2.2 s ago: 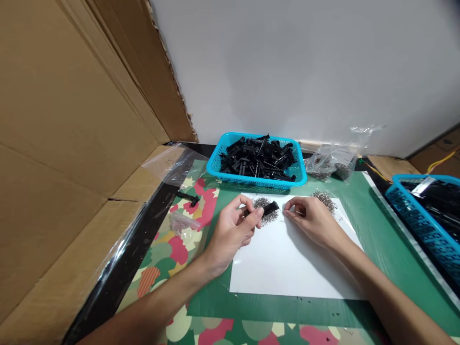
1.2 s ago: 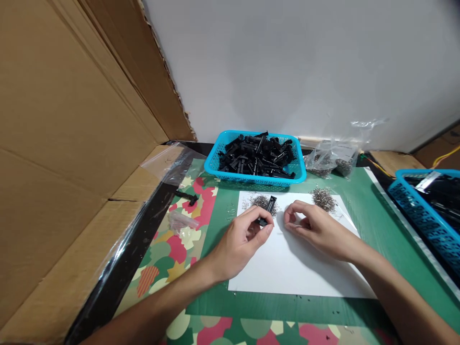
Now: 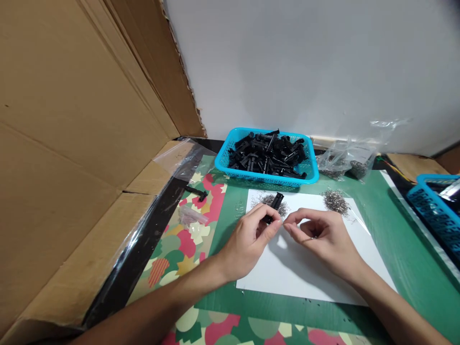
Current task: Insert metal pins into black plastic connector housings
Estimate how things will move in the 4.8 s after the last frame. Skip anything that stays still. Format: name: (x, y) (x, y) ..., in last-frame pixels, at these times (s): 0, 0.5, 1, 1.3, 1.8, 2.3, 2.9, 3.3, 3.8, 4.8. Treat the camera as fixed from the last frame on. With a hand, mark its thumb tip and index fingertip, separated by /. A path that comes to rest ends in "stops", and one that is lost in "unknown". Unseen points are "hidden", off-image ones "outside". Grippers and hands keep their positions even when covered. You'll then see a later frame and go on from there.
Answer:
black plastic connector housing: (275, 207) (283, 214) (284, 221) (286, 221) (283, 218) (294, 221) (293, 243) (295, 247) (296, 247) (294, 230)
thin metal rod tool: hidden hidden hidden hidden hidden hidden (334, 231) (327, 227) (318, 222) (375, 203)
left hand: (280, 221)/(281, 225) (290, 236)/(276, 191) (285, 237)/(292, 217) (283, 237)/(293, 216) (288, 235)/(295, 219) (284, 230)/(296, 217) (286, 244)/(288, 236) (287, 250)/(287, 245) (289, 248)/(288, 247) (283, 237)/(281, 229)
right hand: (287, 227)/(286, 233) (298, 231)/(292, 235) (296, 238)/(290, 245) (294, 237)/(290, 245) (294, 233)/(288, 236) (307, 226)/(291, 222) (325, 210)/(296, 223) (288, 216)/(304, 248) (293, 206)/(305, 249) (413, 184)/(350, 185)

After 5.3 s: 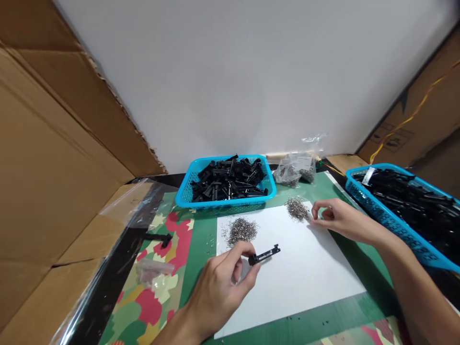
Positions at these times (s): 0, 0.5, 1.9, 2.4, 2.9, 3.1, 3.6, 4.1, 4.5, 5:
black plastic connector housing: (264, 255) (258, 251) (252, 240) (250, 236) (261, 247) (261, 246) (259, 247) (259, 250) (249, 239) (252, 239)
left hand: (255, 265)/(253, 259) (253, 261)/(253, 253) (251, 249)/(251, 247) (252, 253)/(262, 254) (268, 279)/(270, 270) (267, 277)/(266, 276) (264, 274)/(267, 276) (263, 273)/(268, 276) (262, 264)/(260, 267) (257, 259)/(267, 261)
right hand: (308, 221)/(317, 224) (309, 224)/(316, 228) (272, 266)/(269, 271) (278, 262)/(275, 271) (274, 265)/(275, 271) (266, 269)/(270, 275) (264, 279)/(268, 270) (266, 282)/(272, 269) (263, 270)/(266, 273) (266, 260)/(273, 262)

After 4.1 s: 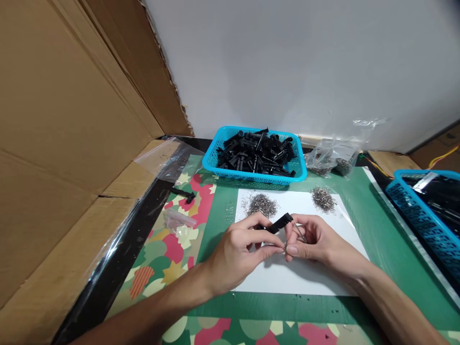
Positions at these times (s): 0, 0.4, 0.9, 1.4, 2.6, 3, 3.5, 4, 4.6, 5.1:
black plastic connector housing: (279, 224) (270, 211) (273, 212) (285, 241) (286, 242) (287, 242) (289, 240) (290, 242) (287, 236) (282, 228)
thin metal rod tool: (298, 231) hidden hidden hidden (314, 225) (323, 224) (312, 226) (314, 222) (316, 216) hidden
left hand: (281, 245)/(284, 249) (282, 237)/(278, 239) (277, 231)/(285, 236) (285, 254)/(294, 244) (280, 248)/(297, 239) (281, 249)/(297, 240) (282, 251)/(301, 235) (281, 253)/(301, 237) (284, 246)/(295, 233) (275, 237)/(288, 217)
right hand: (286, 254)/(289, 244) (282, 243)/(283, 246) (286, 235)/(291, 239) (299, 234)/(305, 241) (295, 236)/(300, 242) (324, 205)/(303, 215) (314, 201)/(308, 230) (306, 203)/(307, 231) (317, 198)/(307, 225) (299, 213)/(285, 224)

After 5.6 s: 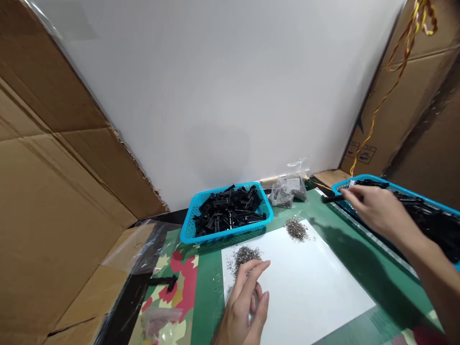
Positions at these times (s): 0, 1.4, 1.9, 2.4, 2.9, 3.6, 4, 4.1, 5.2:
black plastic connector housing: hidden (256, 198) (255, 217) (264, 273) (267, 274) (272, 276) (273, 278) (273, 277) (270, 273)
left hand: (264, 289)/(269, 265) (276, 325)/(292, 323) (262, 290)/(273, 281) (256, 281)/(261, 260) (265, 285)/(273, 281) (269, 292)/(277, 282) (271, 294)/(280, 283) (271, 295)/(279, 283) (273, 290)/(282, 287)
right hand: (342, 191)/(346, 202) (263, 203)/(258, 200) (263, 219)/(261, 214) (280, 268)/(275, 268) (311, 227)/(316, 231) (314, 237)/(324, 238) (312, 236)/(318, 239) (311, 236)/(318, 238) (276, 280)/(279, 281)

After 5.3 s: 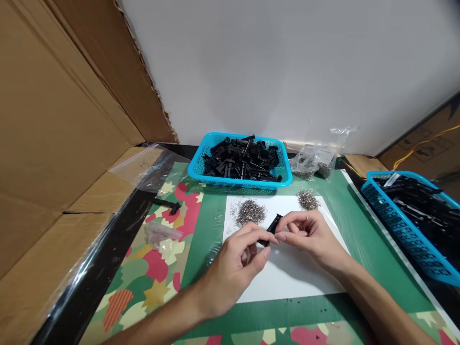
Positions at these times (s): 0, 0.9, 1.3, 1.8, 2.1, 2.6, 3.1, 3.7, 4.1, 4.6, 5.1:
black plastic connector housing: (271, 229) (269, 229) (271, 231) (265, 228) (271, 233) (273, 245) (274, 243) (275, 244) (280, 252) stops
thin metal rod tool: hidden hidden hidden hidden hidden hidden hidden hidden (303, 230) (295, 235) (298, 234)
left hand: (273, 246)/(280, 242) (268, 235)/(268, 249) (268, 235)/(267, 247) (269, 239)/(268, 247) (270, 245)/(278, 234) (275, 255)/(280, 248) (275, 255)/(281, 250) (275, 256)/(283, 247) (280, 266)/(284, 254) stops
right hand: (276, 235)/(276, 237) (271, 243)/(267, 242) (273, 244)/(265, 240) (272, 240)/(270, 245) (289, 222)/(290, 227) (284, 235)/(289, 243) (286, 235)/(293, 244) (293, 218)/(291, 231) (318, 201)/(296, 240) (292, 206)/(294, 239) (289, 212)/(292, 244)

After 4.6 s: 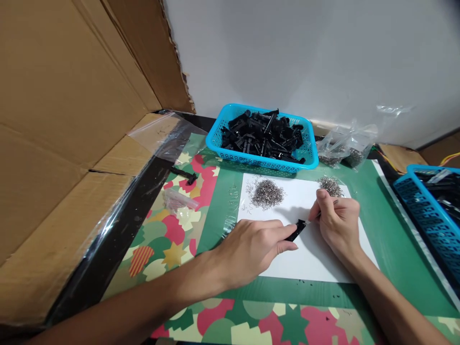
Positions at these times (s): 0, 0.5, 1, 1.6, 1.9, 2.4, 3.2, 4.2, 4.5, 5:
black plastic connector housing: (294, 232) (295, 232) (280, 210) (268, 188) (270, 191) (274, 204) (277, 234) (278, 238) (277, 233) (287, 212)
thin metal rod tool: (315, 218) (318, 216) hidden hidden hidden hidden (300, 209) hidden hidden hidden
left hand: (295, 245)/(298, 233) (291, 243)/(300, 234) (282, 220)/(285, 204) (269, 198)/(268, 196) (269, 198)/(269, 195) (262, 188)/(261, 193) (271, 197)/(265, 212) (276, 197)/(267, 213) (273, 195)/(265, 209) (276, 198)/(271, 204)
right hand: (318, 186)/(311, 221) (311, 193)/(307, 226) (294, 176)/(299, 198) (287, 193)/(285, 195) (287, 191)/(285, 193) (294, 197)/(296, 198) (271, 214)/(275, 214) (279, 216)/(284, 224) (279, 214)/(277, 221) (288, 210)/(274, 204)

